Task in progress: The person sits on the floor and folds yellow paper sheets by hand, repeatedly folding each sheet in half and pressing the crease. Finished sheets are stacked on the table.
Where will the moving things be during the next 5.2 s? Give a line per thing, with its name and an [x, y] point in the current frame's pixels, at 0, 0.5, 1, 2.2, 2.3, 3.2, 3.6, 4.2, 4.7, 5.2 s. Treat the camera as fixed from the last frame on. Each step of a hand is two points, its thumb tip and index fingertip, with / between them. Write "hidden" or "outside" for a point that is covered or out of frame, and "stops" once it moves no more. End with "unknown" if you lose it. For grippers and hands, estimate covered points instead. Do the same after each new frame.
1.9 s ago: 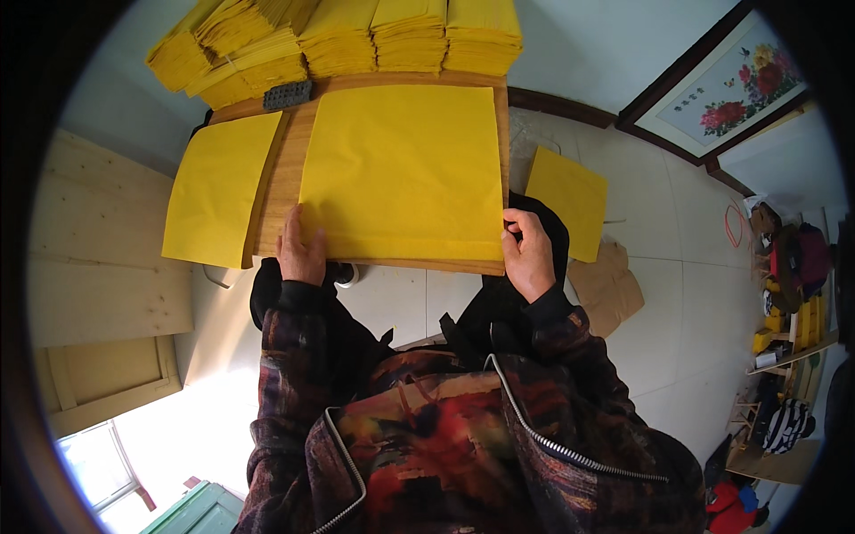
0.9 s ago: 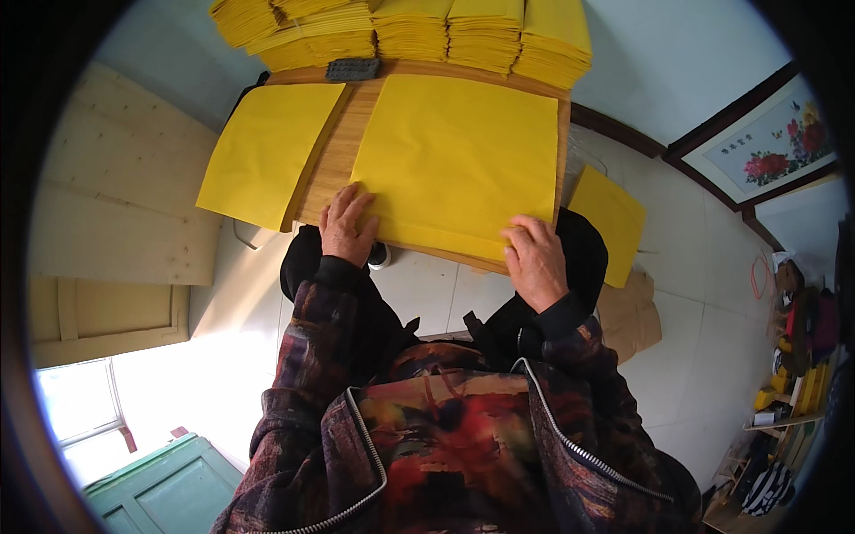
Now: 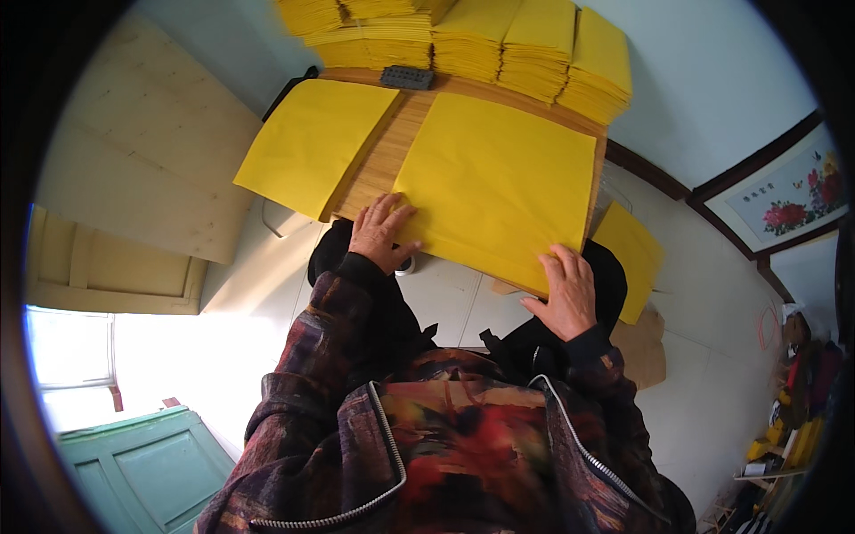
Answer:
left hand: [414, 246]/[410, 209] [380, 256]/[369, 224] [388, 228]/[377, 203] [407, 256]/[398, 220] [409, 256]/[399, 220] [400, 258]/[399, 220] [399, 259]/[400, 220] [448, 278]/[453, 224] [478, 292]/[495, 244] [473, 294]/[494, 246]
right hand: [531, 296]/[546, 259] [538, 297]/[549, 263] [574, 265]/[583, 248] [578, 268]/[582, 253] [578, 268]/[583, 252] [568, 259]/[571, 241] [554, 252]/[549, 240] [554, 252]/[549, 233] [550, 225]/[546, 204] [559, 178]/[566, 161]

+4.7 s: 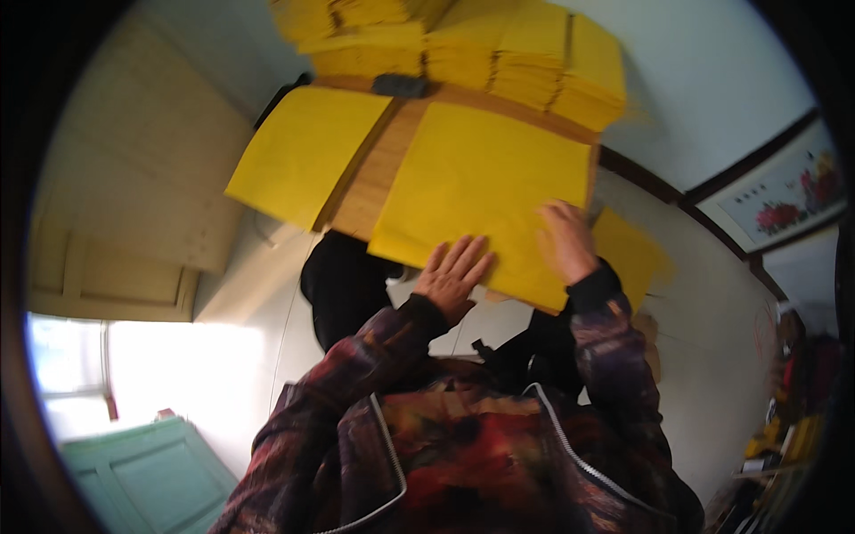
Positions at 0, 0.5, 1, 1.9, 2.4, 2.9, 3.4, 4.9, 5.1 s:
left hand: [472, 302]/[489, 254] [468, 303]/[488, 255] [459, 281]/[481, 257] [383, 252]/[393, 243] [377, 227]/[383, 223] [390, 194]/[389, 187] [395, 188]/[383, 182] [386, 187]/[381, 171] [386, 188]/[382, 171]
right hand: [544, 233]/[540, 213] [552, 186]/[560, 168] [526, 299]/[545, 268] [545, 309]/[546, 276] [563, 278]/[565, 269] [570, 253]/[572, 252] [570, 241]/[577, 249] [570, 233]/[575, 245] [570, 234]/[575, 245]

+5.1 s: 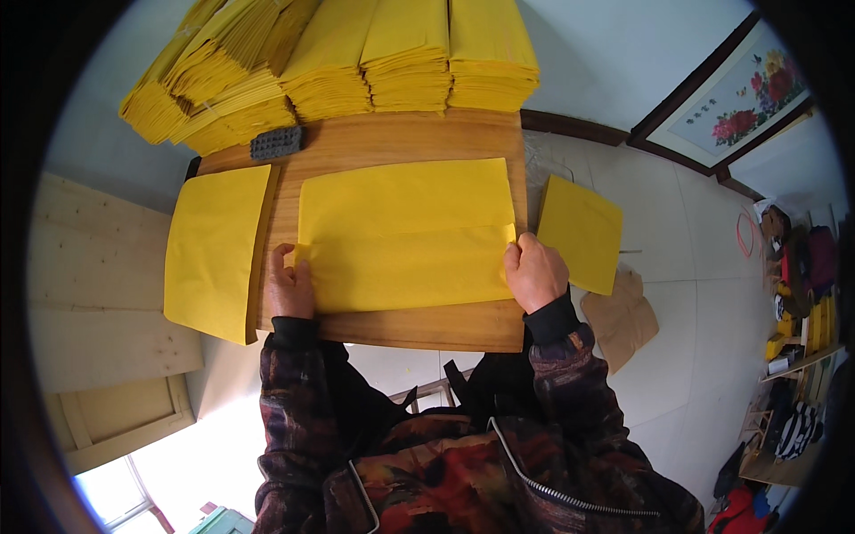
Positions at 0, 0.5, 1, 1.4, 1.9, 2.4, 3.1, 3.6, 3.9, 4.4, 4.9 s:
left hand: [301, 264]/[290, 247] [302, 264]/[292, 247] [313, 260]/[297, 251] [309, 257]/[296, 257] [309, 254]/[301, 255] [309, 254]/[301, 257] [432, 275]/[418, 236] [357, 282]/[336, 246] stops
right hand: [511, 245]/[521, 254] [512, 244]/[522, 253] [516, 242]/[526, 248] [512, 244]/[529, 240] [503, 240]/[506, 234] [463, 276]/[496, 231] [466, 281]/[499, 230] [399, 307]/[422, 247] [338, 311]/[351, 255] [473, 273]/[508, 223] [358, 306]/[358, 261]

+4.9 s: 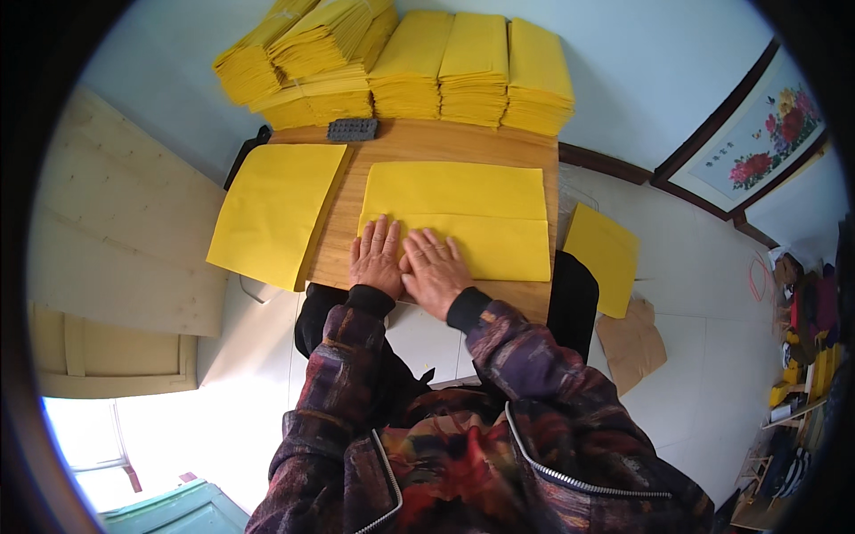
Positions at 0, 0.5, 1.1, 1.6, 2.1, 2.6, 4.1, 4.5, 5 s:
large yellow paper sheet: [454, 219] [454, 219] [452, 214] [455, 218] [469, 239] [465, 264] [453, 266] stops
left hand: [407, 255]/[394, 223] [410, 252]/[393, 221] [416, 265]/[397, 233] [374, 269]/[370, 239] [391, 311]/[403, 293] [463, 371]/[471, 343] [366, 305]/[373, 282] [360, 303]/[368, 280] [367, 289]/[379, 262]
right hand: [403, 278]/[410, 240] [521, 274]/[542, 234] [489, 264]/[503, 228] [555, 269]/[566, 243] [463, 333]/[459, 299] [496, 320]/[494, 318] [534, 316]/[529, 287] [535, 317]/[531, 287] [554, 276]/[553, 258]

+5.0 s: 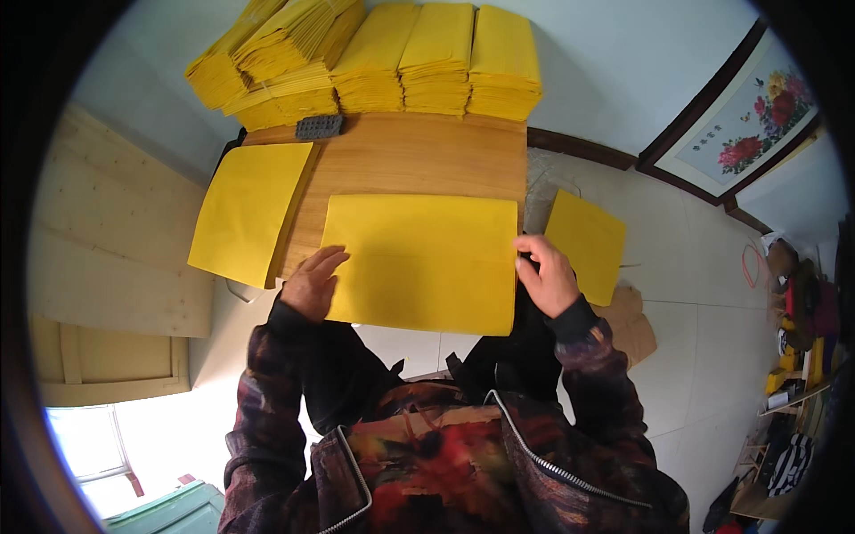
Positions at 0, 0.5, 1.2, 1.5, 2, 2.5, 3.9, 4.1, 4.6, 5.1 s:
left hand: [334, 284]/[344, 257] [370, 263]/[365, 226] [376, 262]/[367, 227] [376, 260]/[366, 227] [405, 234]/[392, 199] [363, 226]/[347, 195] [336, 266]/[326, 224] [337, 315]/[327, 263] [314, 274]/[305, 251] [317, 266]/[312, 244]
right hand: [523, 264]/[521, 246] [513, 206]/[520, 217] [514, 211]/[518, 203] [492, 230]/[494, 201] [488, 239]/[497, 201] [485, 239]/[498, 198] [526, 314]/[508, 285] [523, 310]/[503, 282] [529, 285]/[530, 271] [519, 285]/[520, 270]

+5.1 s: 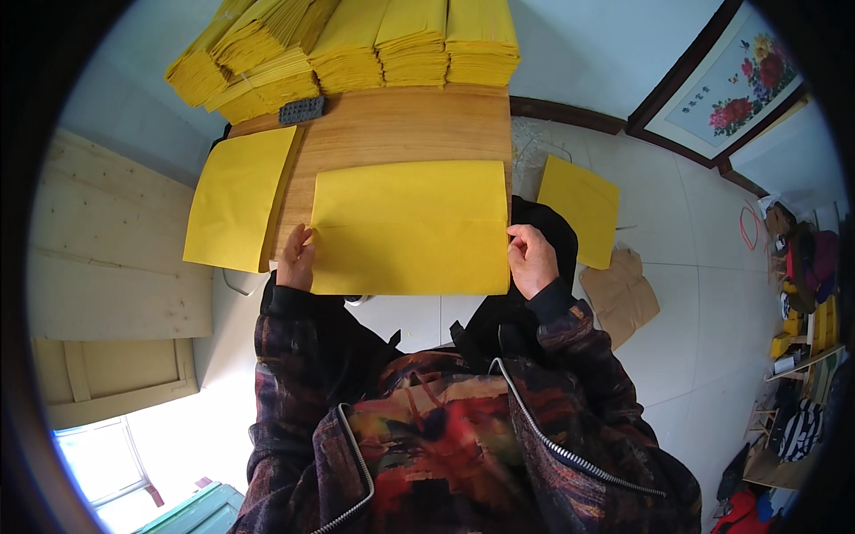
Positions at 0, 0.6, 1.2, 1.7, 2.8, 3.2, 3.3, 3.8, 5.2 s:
left hand: [310, 246]/[303, 226] [321, 245]/[311, 225] [318, 248]/[308, 228] [326, 283]/[314, 246] [304, 217]/[302, 206] [305, 219]/[301, 210] [304, 219]/[299, 209] [307, 232]/[300, 218] [333, 253]/[326, 236]
right hand: [513, 247]/[512, 232] [516, 246]/[514, 232] [516, 245]/[515, 233] [533, 262]/[517, 237] [508, 209]/[505, 203] [510, 207]/[505, 203] [509, 207]/[504, 202] [514, 222]/[512, 210] [502, 235]/[513, 217]

